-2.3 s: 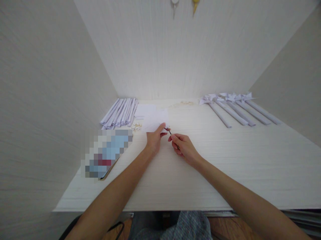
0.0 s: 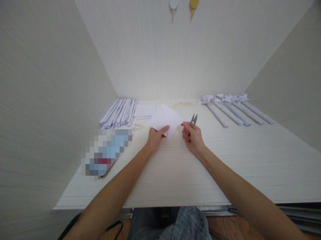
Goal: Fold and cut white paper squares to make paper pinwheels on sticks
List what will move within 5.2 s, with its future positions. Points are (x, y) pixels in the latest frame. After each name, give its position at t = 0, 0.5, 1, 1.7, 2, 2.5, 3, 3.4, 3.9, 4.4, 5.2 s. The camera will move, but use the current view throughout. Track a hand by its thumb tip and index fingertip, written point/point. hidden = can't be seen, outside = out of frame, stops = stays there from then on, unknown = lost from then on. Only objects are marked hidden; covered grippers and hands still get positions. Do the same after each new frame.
white paper square: (166, 119) (164, 118) (160, 119) (163, 118) (164, 118) (166, 118) (165, 117) (165, 118) (165, 118) (152, 117) (153, 117)
small metal thread snips: (193, 123) (179, 130) (180, 129) (181, 129) (182, 129) (183, 128) (182, 128) (181, 128) (182, 128) (175, 133) (171, 133)
left hand: (170, 126)/(168, 123) (171, 127)/(168, 124) (166, 124)/(163, 121) (170, 125)/(167, 123) (171, 126)/(168, 124) (172, 127)/(169, 125) (172, 126)/(168, 122) (172, 126)/(168, 121) (172, 126)/(169, 125) (162, 121)/(160, 120) (164, 121)/(161, 120)
right hand: (182, 122)/(183, 126) (169, 133)/(173, 137) (170, 134)/(171, 136) (169, 134)/(171, 135) (170, 133)/(173, 135) (171, 129)/(177, 136) (171, 130)/(175, 135) (171, 130)/(176, 136) (172, 130)/(177, 136) (175, 127)/(168, 135) (169, 133)/(167, 138)

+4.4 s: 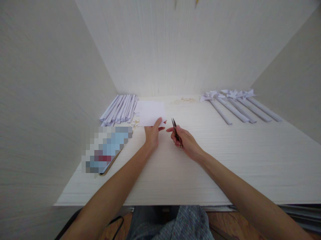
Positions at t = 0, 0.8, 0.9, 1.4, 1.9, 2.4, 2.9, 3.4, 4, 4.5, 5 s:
white paper square: (152, 113) (154, 113) (154, 113) (154, 114) (155, 114) (155, 114) (166, 115) (172, 118) (168, 115) (164, 114) (162, 114)
small metal thread snips: (176, 131) (172, 131) (172, 131) (172, 130) (172, 130) (174, 132) (186, 122) (195, 119) (198, 121) (181, 125) (181, 125)
left hand: (162, 118)/(161, 117) (164, 118)/(162, 116) (164, 118)/(162, 117) (165, 119)/(163, 118) (165, 119)/(163, 117) (165, 119)/(161, 116) (173, 123)/(171, 122) (171, 123)/(169, 122) (172, 123)/(168, 117) (170, 121)/(167, 120) (169, 120)/(165, 119)
right hand: (176, 124)/(168, 132) (170, 130)/(168, 135) (170, 130)/(167, 135) (169, 130)/(168, 135) (169, 130)/(169, 135) (170, 128)/(168, 136) (176, 124)/(179, 127) (184, 122)/(188, 124) (186, 118)/(188, 124) (171, 130)/(173, 133) (170, 131)/(172, 134)

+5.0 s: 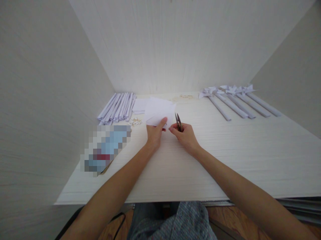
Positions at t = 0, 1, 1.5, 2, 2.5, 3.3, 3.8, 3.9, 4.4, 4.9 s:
white paper square: (160, 112) (159, 113) (163, 112) (164, 111) (164, 111) (165, 114) (165, 113) (164, 113) (150, 112) (149, 112)
small metal thread snips: (179, 123) (181, 122) (181, 122) (181, 121) (181, 122) (181, 122) (180, 122) (181, 122) (172, 129) (167, 128)
left hand: (167, 118)/(163, 117) (167, 118)/(163, 118) (169, 119)/(165, 119) (171, 120)/(168, 120) (171, 120)/(167, 118) (173, 122)/(169, 117) (172, 122)/(169, 119) (172, 121)/(169, 119) (161, 116)/(159, 116) (160, 115)/(159, 116)
right hand: (169, 128)/(170, 131) (169, 128)/(170, 130) (167, 129)/(170, 129) (169, 126)/(175, 131) (169, 126)/(175, 131) (170, 127)/(176, 131) (169, 127)/(176, 131) (169, 126)/(175, 131) (172, 122)/(164, 128) (167, 128)/(163, 133)

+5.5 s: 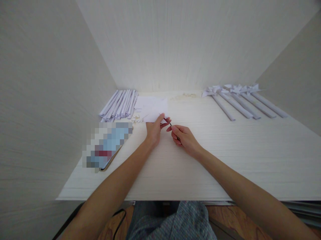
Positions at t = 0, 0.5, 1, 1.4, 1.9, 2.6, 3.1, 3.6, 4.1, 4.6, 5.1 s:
white paper square: (154, 110) (155, 109) (155, 109) (155, 109) (154, 110) (169, 114) (174, 116) (174, 116) (173, 115) (173, 115) (168, 112)
small metal thread snips: (172, 127) (172, 126) (172, 126) (172, 127) (172, 126) (182, 97) (171, 96) (171, 98) (171, 98) (170, 98) (173, 98)
left hand: (165, 114)/(162, 114) (166, 113)/(163, 114) (166, 114)/(163, 114) (166, 114)/(164, 115) (165, 113)/(162, 114) (173, 122)/(173, 125) (176, 124)/(180, 127) (176, 122)/(178, 125) (176, 122)/(179, 124) (176, 121)/(180, 123) (173, 118)/(173, 121)
right hand: (170, 126)/(168, 131) (170, 126)/(169, 131) (170, 126)/(169, 131) (170, 127)/(170, 132) (170, 127)/(169, 133) (181, 100)/(182, 99) (172, 98)/(172, 98) (171, 100)/(171, 99) (171, 99)/(171, 98) (171, 99)/(171, 98) (176, 81)/(177, 83)

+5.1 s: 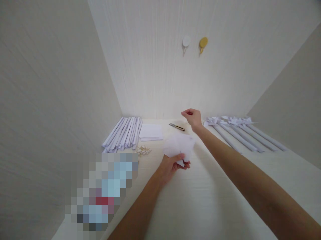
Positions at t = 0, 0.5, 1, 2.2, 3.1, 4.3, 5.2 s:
white paper square: (179, 147) (169, 145) (176, 148) (171, 147) (178, 147) (182, 147) (178, 146)
left hand: (186, 155)/(185, 157) (180, 151)/(176, 150) (185, 155)/(183, 163) (181, 152)/(175, 152) (185, 156)/(181, 159) (176, 148)/(172, 149) (184, 155)/(180, 159)
right hand: (182, 113)/(183, 116) (187, 152)/(186, 159) (186, 157)/(184, 166) (194, 152)/(192, 161) (183, 161)/(183, 169) (186, 157)/(189, 165) (186, 160)/(185, 168)

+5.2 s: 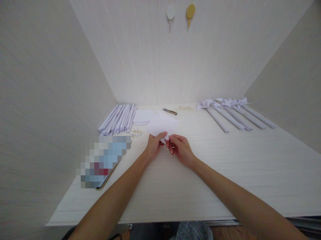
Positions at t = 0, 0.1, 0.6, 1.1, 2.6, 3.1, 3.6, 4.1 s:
white paper square: (162, 125) (163, 126) (163, 124) (162, 124) (167, 127) (169, 125) (167, 124) (161, 127)
left hand: (168, 133)/(165, 137) (168, 133)/(165, 137) (169, 132)/(166, 140) (168, 133)/(165, 138) (172, 135)/(168, 138) (173, 134)/(167, 137) (164, 130)/(158, 133) (169, 133)/(164, 135)
right hand: (168, 136)/(168, 144) (167, 137)/(168, 144) (168, 136)/(166, 143) (168, 137)/(167, 142) (164, 142)/(167, 147) (163, 141)/(166, 142) (173, 134)/(178, 138) (171, 133)/(171, 141)

